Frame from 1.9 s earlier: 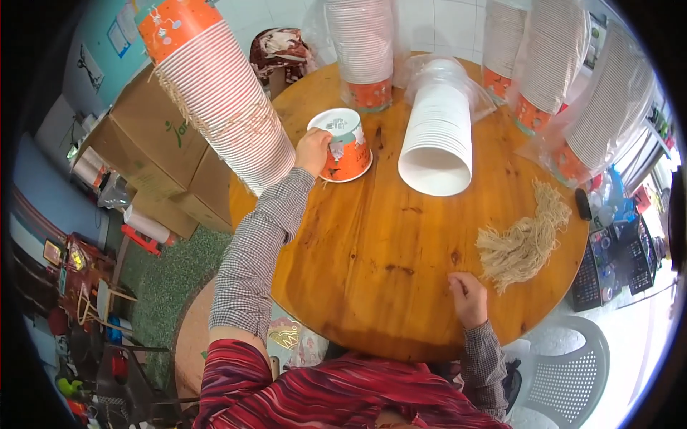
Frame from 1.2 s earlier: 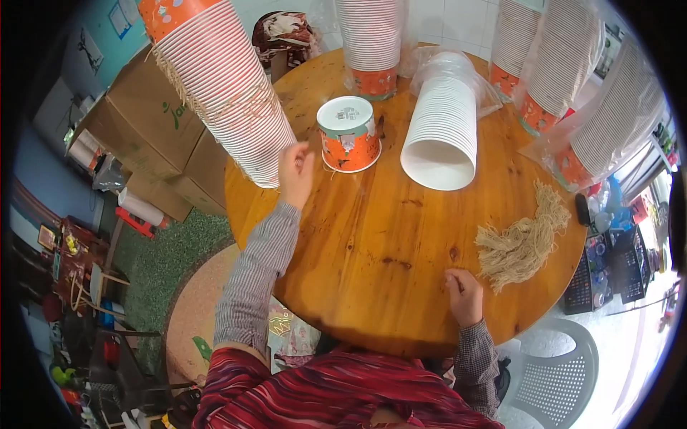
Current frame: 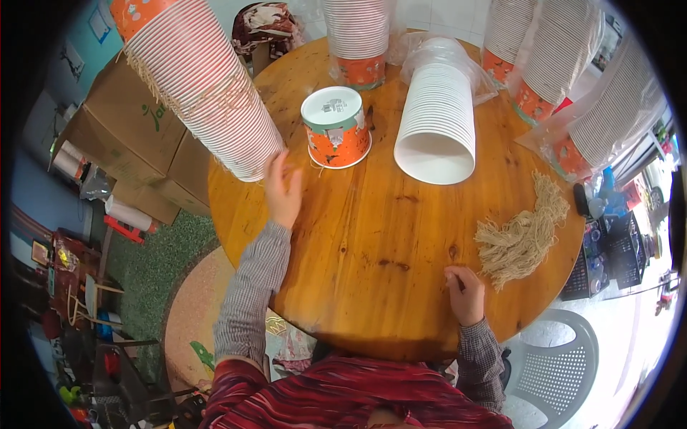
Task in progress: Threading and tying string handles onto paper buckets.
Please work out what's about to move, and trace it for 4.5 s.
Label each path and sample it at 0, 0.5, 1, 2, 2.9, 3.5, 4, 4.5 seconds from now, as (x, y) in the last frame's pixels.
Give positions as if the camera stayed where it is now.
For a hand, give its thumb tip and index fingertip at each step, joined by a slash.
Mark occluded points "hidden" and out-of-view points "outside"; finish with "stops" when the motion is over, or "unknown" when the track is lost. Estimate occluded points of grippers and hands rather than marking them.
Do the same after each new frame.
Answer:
orange Halloween paper bucket with string handle: (336, 129) (323, 130) (324, 148) (323, 154) (323, 154) (323, 154) (309, 140) (322, 137)
left hand: (300, 171)/(284, 151) (309, 121)/(307, 119) (308, 152)/(307, 147) outside (312, 428)/outside (323, 367)/(348, 356) (305, 139)/(304, 133) (314, 136)/(314, 131)

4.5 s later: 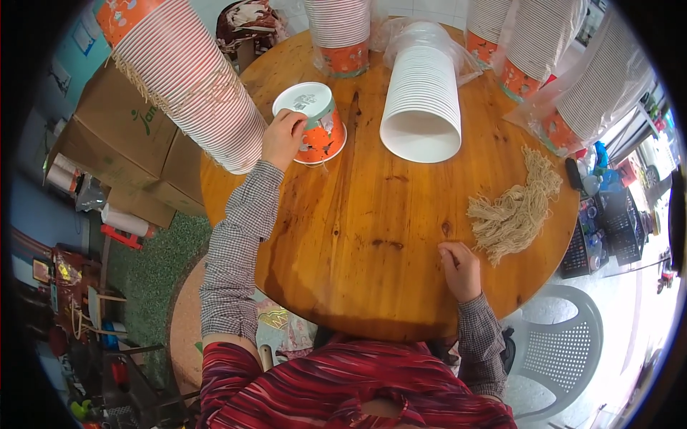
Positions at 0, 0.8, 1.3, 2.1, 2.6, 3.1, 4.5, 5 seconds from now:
orange trick-or-treat paper bucket: (421, 136) (421, 138) (421, 138) (421, 139) (424, 138) (419, 143) (376, 194) (384, 186)
left hand: (304, 122)/(304, 117) (387, 137)/(379, 137) (389, 141)/(382, 142) (299, 126)/(296, 121) (309, 118)/(304, 111) (379, 149)/(374, 138) (334, 192)/(335, 185) (334, 190)/(332, 174)
right hand: (447, 250)/(445, 245) (452, 147)/(461, 149) (455, 148)/(460, 156) (453, 150)/(456, 157) (454, 151)/(458, 156) (452, 162)/(460, 151) (465, 162)/(468, 153) (496, 210)/(497, 207)

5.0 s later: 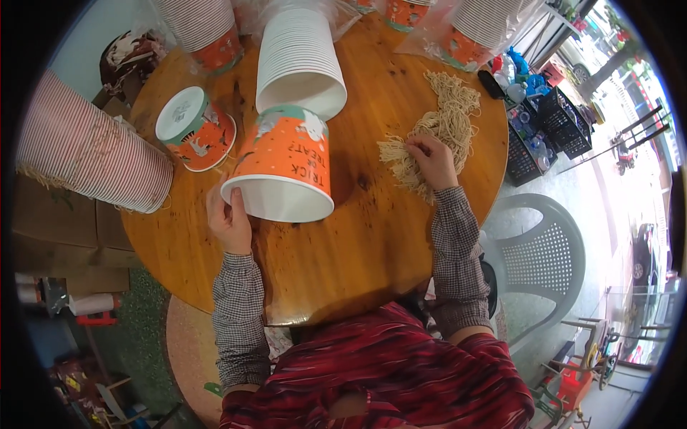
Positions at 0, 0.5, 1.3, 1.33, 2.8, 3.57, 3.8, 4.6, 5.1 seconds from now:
orange trick-or-treat paper bucket: (281, 166) (298, 134) (312, 121) (312, 121) (312, 121) (312, 121) (312, 121) (297, 124) (290, 129)
single piece of twine: hidden hidden (322, 184) (322, 186) (366, 175) (368, 173) (370, 174) (410, 150) (381, 153)
bundle of twine strings: (444, 129) (445, 126) (461, 126) stops
left hand: (235, 190)/(228, 176) (265, 164)/(259, 155) (300, 182)/(314, 194) (305, 184)/(320, 199) (314, 186)/(311, 189) (310, 182)/(319, 196) (317, 185)/(316, 195) (331, 172)/(320, 154) (326, 170)/(318, 151)
right hand: (413, 146)/(413, 142) (403, 144)/(404, 141) (340, 184)/(340, 179) (337, 187)/(338, 181) (329, 193)/(333, 186) (334, 188)/(334, 183) (333, 189)/(335, 184) (366, 126)/(361, 125) (337, 154)/(336, 149)

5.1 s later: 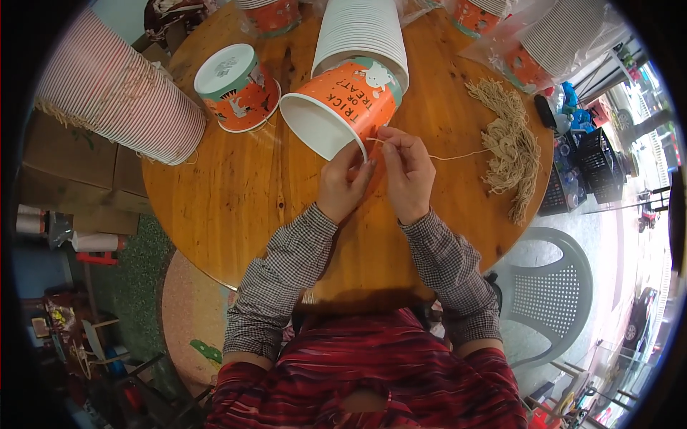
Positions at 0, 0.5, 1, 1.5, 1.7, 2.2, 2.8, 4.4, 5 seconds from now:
orange trick-or-treat paper bucket: (342, 108) (354, 107) (354, 110) (355, 113) (352, 117) (359, 115) (370, 120) (361, 120) (360, 120)
single piece of twine: (434, 157) (436, 160) (442, 162) (447, 161) (452, 159) (429, 155) (427, 155) (422, 161) (424, 162)
left hand: (371, 159)/(367, 138) (360, 158)/(361, 143) (351, 159)/(347, 141) (341, 165)/(338, 140) (351, 175)/(349, 147) (345, 168)/(339, 147) (346, 170)/(344, 143) (347, 172)/(341, 149) (360, 175)/(352, 144)
right hand: (389, 146)/(389, 141) (389, 148)/(390, 142) (393, 145)/(391, 141) (400, 141)/(394, 136) (405, 140)/(399, 136) (382, 159)/(383, 152) (374, 167)/(377, 160) stops

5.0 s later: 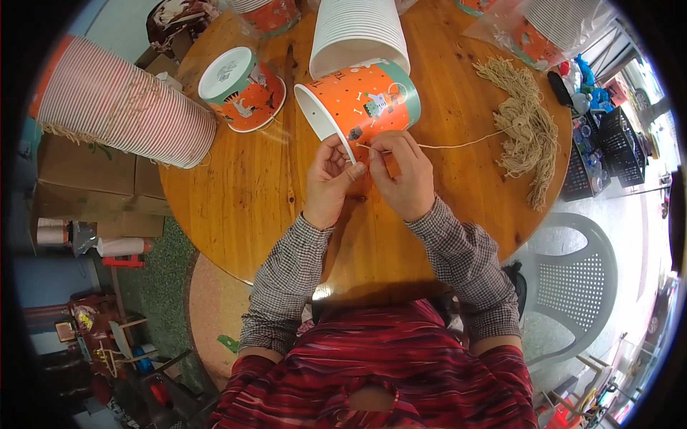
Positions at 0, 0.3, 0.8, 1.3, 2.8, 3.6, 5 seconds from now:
orange trick-or-treat paper bucket: (359, 109) (344, 109) (340, 104) (342, 103) (347, 106) (353, 110) (354, 112)
single piece of twine: (427, 147) (432, 142) (425, 134) (392, 163) (392, 161) (386, 164) (380, 166)
left hand: (364, 165)/(355, 134) (366, 159)/(364, 136) (358, 161)/(354, 155) (361, 152)/(364, 137) (372, 159)/(374, 160) (379, 161)/(386, 160) (366, 156)/(375, 164)
right hand: (374, 155)/(380, 145) (376, 149)/(378, 139) (376, 154)/(379, 134) (400, 168)/(399, 152) (419, 166)/(417, 161) (397, 167)/(396, 157) (385, 167)/(381, 153)

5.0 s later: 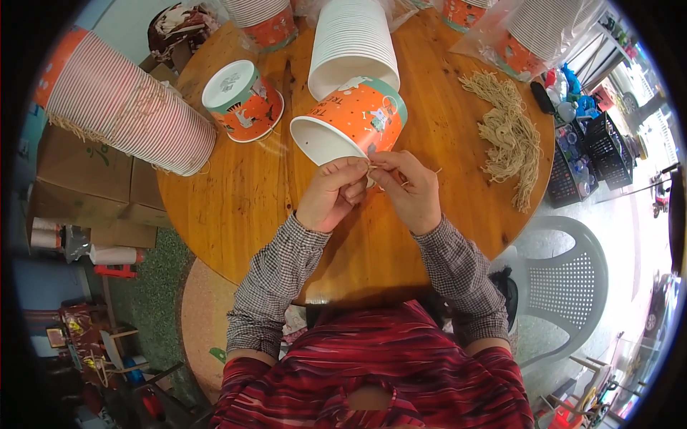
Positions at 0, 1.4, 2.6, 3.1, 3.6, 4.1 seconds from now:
orange trick-or-treat paper bucket: (350, 122) (350, 125) (355, 133) (394, 131) (379, 197) (362, 177)
single piece of twine: (374, 172) (385, 174) (386, 238) (378, 240) (405, 206) (386, 185)
left hand: (360, 163)/(369, 170) (368, 174)/(369, 169) (373, 186)/(384, 184) (360, 183)/(366, 181) (316, 169)/(317, 169) (350, 207)/(357, 198)
right hand: (378, 172)/(375, 159) (396, 164)/(398, 165) (382, 261)/(380, 253) (391, 289)/(382, 282) (517, 246)/(510, 248) (427, 182)/(425, 167)

